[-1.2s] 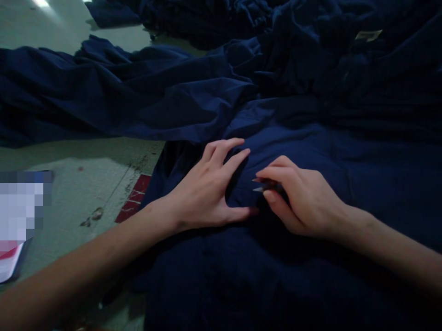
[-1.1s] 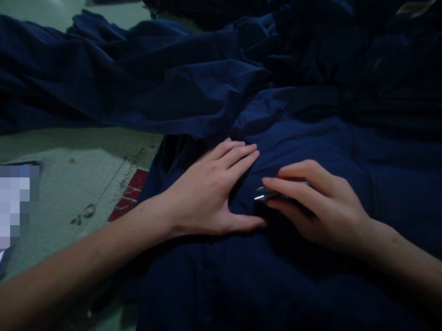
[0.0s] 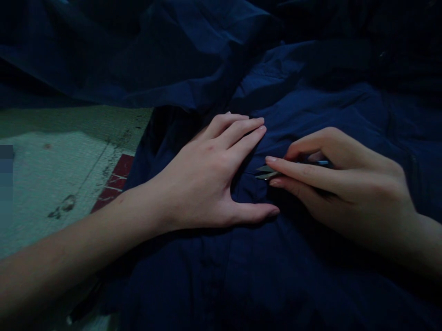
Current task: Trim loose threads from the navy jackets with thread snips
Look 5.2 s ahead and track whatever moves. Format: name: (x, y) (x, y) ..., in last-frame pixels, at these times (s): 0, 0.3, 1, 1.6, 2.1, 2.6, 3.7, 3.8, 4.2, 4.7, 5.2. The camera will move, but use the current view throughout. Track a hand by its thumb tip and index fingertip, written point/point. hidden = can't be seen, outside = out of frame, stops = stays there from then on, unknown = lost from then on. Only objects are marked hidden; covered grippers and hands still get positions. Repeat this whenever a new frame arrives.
metal thread snips: (287, 170) (287, 170) (288, 169) (333, 142) outside outside outside outside outside outside outside
right hand: (277, 177)/(267, 163) (275, 177)/(265, 170) (279, 176)/(266, 174) (313, 141)/(301, 125) outside outside outside outside outside unknown

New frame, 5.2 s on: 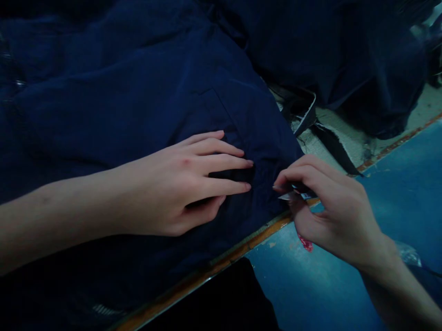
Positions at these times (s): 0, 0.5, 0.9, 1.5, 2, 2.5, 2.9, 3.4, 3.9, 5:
metal thread snips: (298, 194) (324, 199) (315, 193) (302, 203) (305, 212) (313, 209) (286, 196) (283, 191) (283, 192) (304, 188)
left hand: (223, 193)/(253, 195) (259, 186)/(272, 182) (258, 184)/(256, 196) (256, 195)/(262, 177) (255, 193)/(262, 176) (255, 190)/(262, 201) (251, 180)/(262, 199) (242, 180)/(257, 207) (251, 188)/(251, 209) unknown
right hand: (294, 192)/(275, 191) (298, 194)/(297, 201) (288, 183)/(291, 192) (284, 197)/(274, 196) (301, 221)/(288, 223) (294, 232)/(277, 185) (276, 200)/(276, 184) (274, 194)/(274, 182) (273, 195)/(278, 181) (293, 185)/(293, 170)

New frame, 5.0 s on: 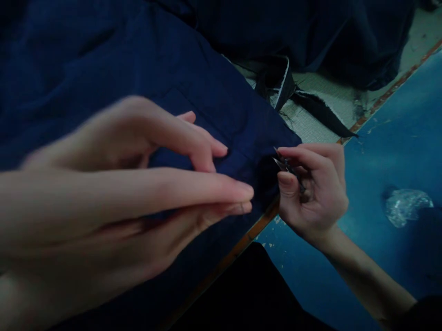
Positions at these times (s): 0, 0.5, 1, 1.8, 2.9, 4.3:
metal thread snips: (290, 170) (298, 177) (201, 318) hidden outside outside
navy hooded zip jacket: (38, 51) (38, 51) (38, 51) (38, 51) (47, 128) (43, 121)
right hand: (279, 169)/(275, 154) (283, 176)/(281, 157) (191, 319)/(169, 311) unknown

